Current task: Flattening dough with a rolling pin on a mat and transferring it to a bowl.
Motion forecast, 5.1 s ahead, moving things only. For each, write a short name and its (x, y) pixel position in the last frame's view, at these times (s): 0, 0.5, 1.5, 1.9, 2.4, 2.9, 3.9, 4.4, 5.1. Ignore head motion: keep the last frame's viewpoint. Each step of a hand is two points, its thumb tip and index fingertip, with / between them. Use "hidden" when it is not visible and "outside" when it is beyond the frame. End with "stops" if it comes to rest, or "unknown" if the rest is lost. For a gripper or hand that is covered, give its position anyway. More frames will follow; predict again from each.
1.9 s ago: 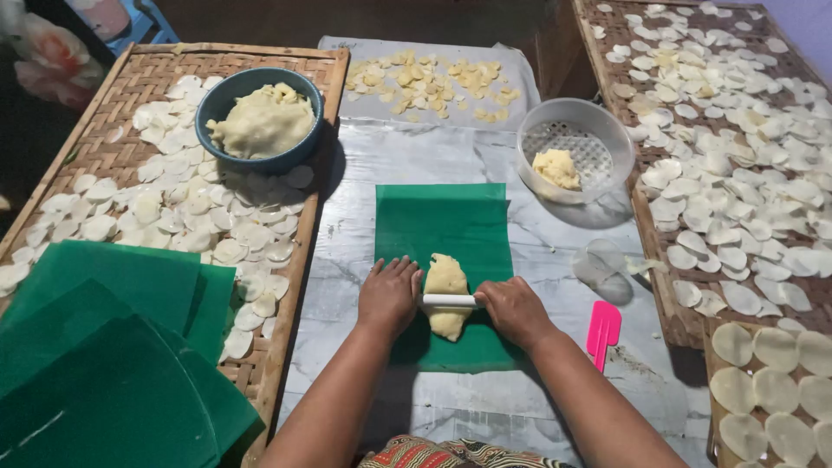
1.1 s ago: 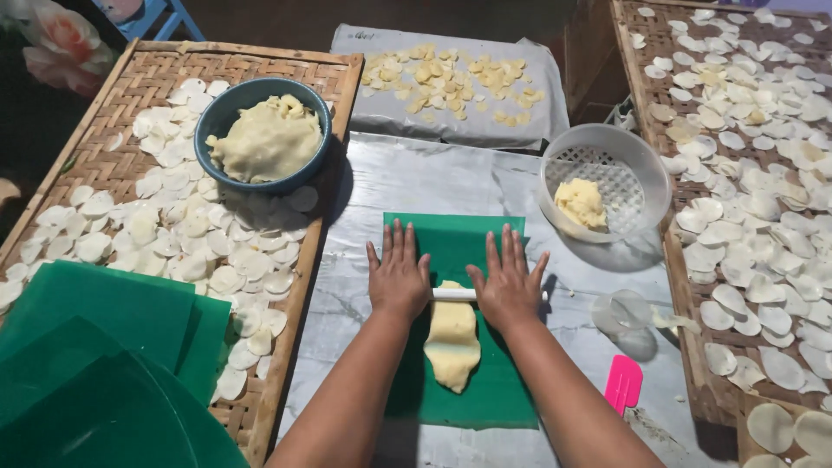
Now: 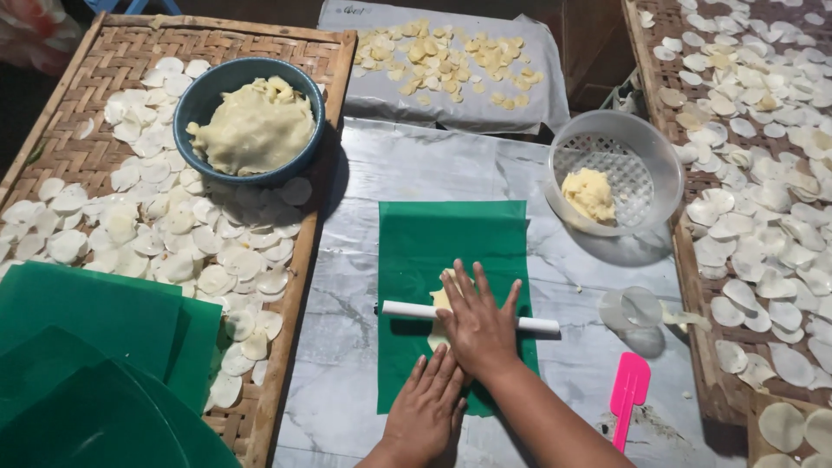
white rolling pin: (469, 319) (468, 286) (470, 275) (464, 309) (469, 299) (468, 280) (461, 300) (462, 295) (464, 306)
left hand: (465, 400)/(466, 362) (407, 319)/(419, 282) (436, 247)/(424, 222) (450, 314)/(445, 291) (444, 258)/(431, 227) (464, 383)/(478, 347) (435, 266)/(420, 232) (430, 283)/(420, 253) (460, 341)/(460, 305)
right hand: (439, 309)/(443, 274) (505, 304)/(505, 284) (477, 287)/(505, 278) (489, 310)/(515, 314) (492, 262)/(512, 242) (474, 271)/(493, 240) (472, 270)/(484, 238) (490, 287)/(508, 257) (495, 304)/(514, 316)

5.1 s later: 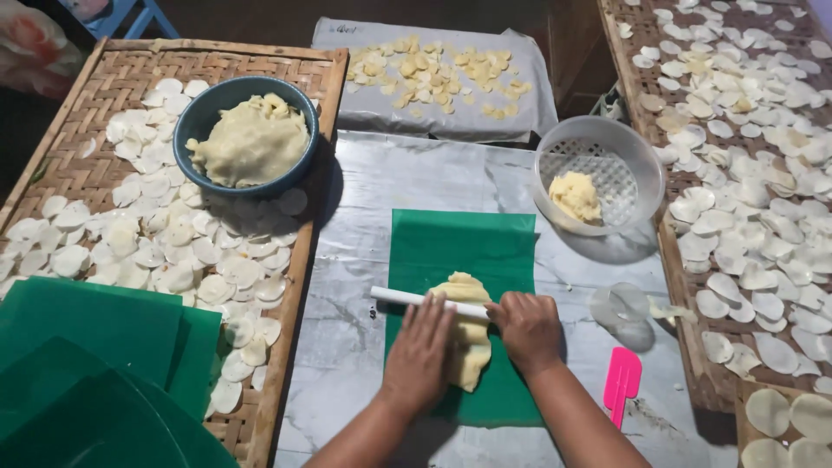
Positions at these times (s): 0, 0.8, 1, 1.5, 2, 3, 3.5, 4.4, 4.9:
white rolling pin: (458, 308) (456, 274) (457, 272) (461, 294) (470, 272) (465, 282) (464, 303) (467, 264) (472, 275)
left hand: (454, 343)/(453, 307) (456, 393)/(471, 352) (452, 388)/(470, 351) (433, 299)/(427, 265) (431, 231)/(409, 206) (434, 256)/(422, 225) (431, 302)/(427, 268) (448, 225)/(425, 194) (431, 275)/(432, 261)
right hand: (487, 305)/(507, 316) (441, 239)/(451, 205) (480, 300)/(479, 267) (490, 306)/(483, 275) (485, 273)/(500, 264) (475, 250)/(491, 220) (486, 314)/(505, 276) (481, 242)/(506, 216) (506, 292)/(506, 276)

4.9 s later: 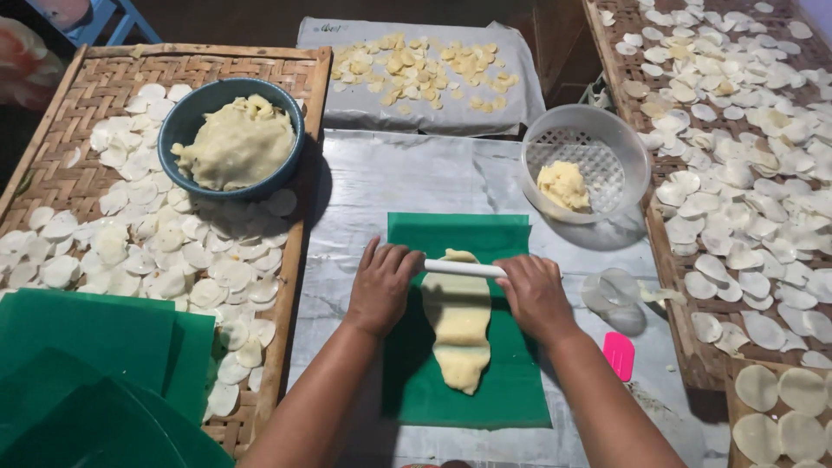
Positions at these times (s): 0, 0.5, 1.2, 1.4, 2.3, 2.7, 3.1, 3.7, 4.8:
white rolling pin: (462, 268) (478, 325) (480, 307) (484, 284) (490, 280) (492, 283) (476, 278) (448, 330) (441, 316)
left hand: (420, 270)/(421, 255) (450, 307)/(446, 274) (461, 289)/(463, 256) (466, 260)/(468, 224) (478, 364)/(478, 325) (472, 368)/(472, 330) (464, 380)/(460, 343) (451, 394)/(468, 367) (436, 394)/(431, 354)
right hand: (496, 283)/(495, 268) (503, 329)/(521, 295) (495, 317)/(523, 286) (500, 291)/(526, 265) (478, 245)/(502, 219) (482, 242)/(509, 218) (500, 294)/(499, 276) (443, 327)/(432, 295) (487, 318)/(470, 304)

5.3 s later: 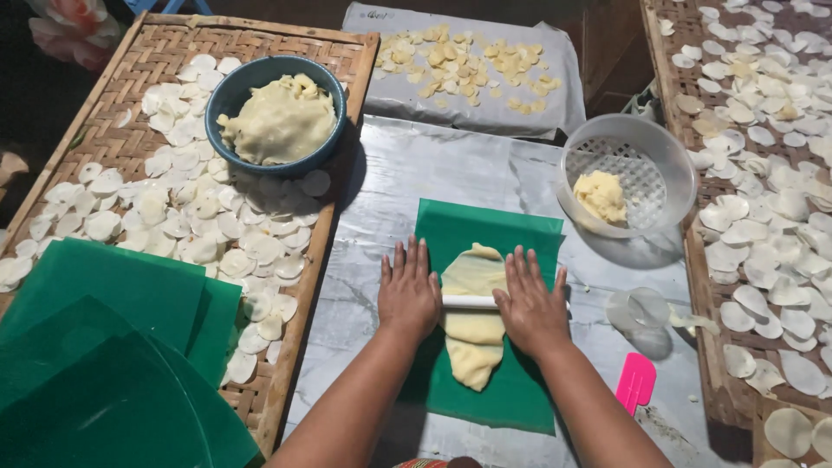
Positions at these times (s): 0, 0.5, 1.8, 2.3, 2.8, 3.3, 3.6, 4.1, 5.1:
white rolling pin: (471, 302) (485, 291) (498, 285) (489, 275) (484, 267) (491, 271) (466, 296) (457, 255) (474, 307)
left hand: (435, 276)/(423, 244) (453, 283)/(450, 248) (445, 277)/(460, 265) (490, 370)/(497, 337) (497, 383)/(490, 333) (494, 388)/(488, 340) (496, 393)/(473, 348) (497, 393)/(481, 348) (493, 391)/(475, 343)
right hand: (495, 291)/(507, 258) (506, 301)/(527, 266) (540, 309)/(536, 293) (471, 275)/(488, 240) (506, 255)/(516, 238) (518, 290)/(495, 260) (441, 306)/(444, 267) (453, 200)/(465, 175) (471, 322)/(484, 281)

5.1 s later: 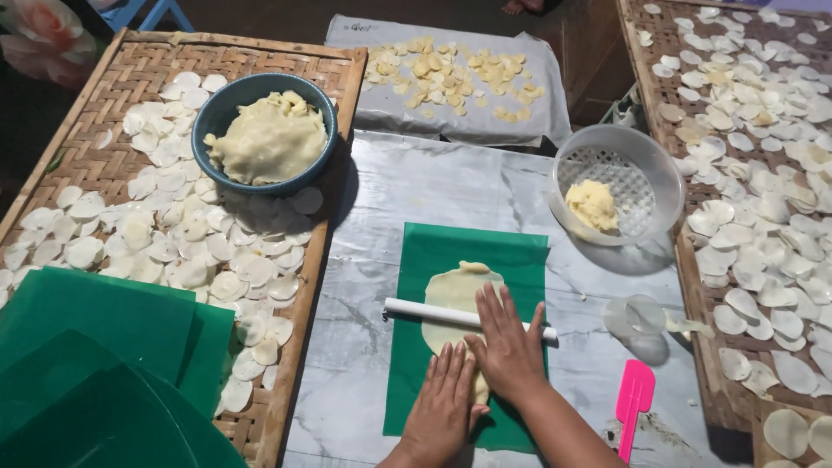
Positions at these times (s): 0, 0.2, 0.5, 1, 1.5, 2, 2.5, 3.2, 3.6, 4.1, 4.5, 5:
white rolling pin: (469, 320) (462, 294) (466, 266) (473, 270) (471, 258) (484, 292) (558, 321) (549, 385) (519, 344) (496, 332) (500, 303) (496, 288)
green plastic mat: (468, 334) (468, 334) (468, 334) (468, 334) (468, 334) (468, 334) (475, 327) (473, 336) (460, 316) (446, 341) stops
left hand: (492, 405)/(472, 357) (490, 402)/(472, 356) (491, 403)/(476, 353) (484, 408)/(494, 366) (488, 407)/(496, 363) (454, 357)/(456, 321) (421, 311)/(399, 299) (433, 243)/(424, 237) (360, 325)/(349, 325) (464, 323)/(458, 289) (472, 261)/(459, 227) (463, 269)/(458, 263)
right hand: (466, 335)/(478, 293) (461, 284)/(470, 244) (487, 213)/(506, 187) (510, 290)/(493, 263) (494, 251)/(507, 245) (512, 345)/(509, 316) (566, 398)/(578, 383) (564, 456)/(574, 434) (569, 392)/(564, 364) (528, 349)/(523, 321) (526, 278)/(534, 251) (526, 305)/(532, 292)

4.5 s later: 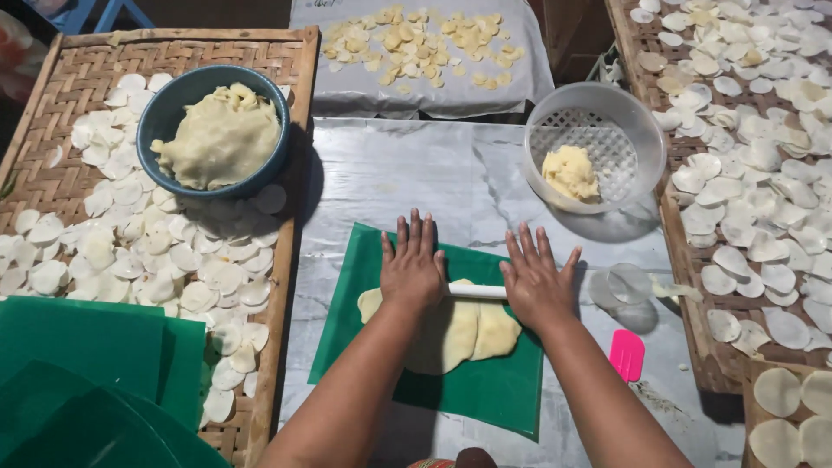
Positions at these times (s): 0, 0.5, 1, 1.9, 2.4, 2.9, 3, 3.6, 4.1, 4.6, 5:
white rolling pin: (476, 291) (471, 276) (494, 323) (492, 316) (493, 301) (497, 297) (494, 300) (475, 324) (467, 289) (471, 374) (477, 362)
left hand: (443, 251)/(428, 217) (434, 261)/(430, 255) (459, 319)/(462, 289) (466, 269)/(452, 228) (464, 272)/(461, 239) (474, 278)/(457, 235) (466, 315)/(446, 269) (465, 432)/(461, 387) (466, 430)/(445, 381) (432, 404)/(405, 372) (434, 336)/(413, 298)
right hand: (500, 263)/(508, 234) (504, 290)/(509, 275) (541, 348)/(523, 316) (518, 302)/(543, 279) (526, 290)/(537, 309) (530, 280)/(539, 287) (524, 290)/(536, 299) (442, 329)/(456, 287) (495, 260)/(499, 264) (522, 369)/(508, 356) (509, 343)/(526, 309)

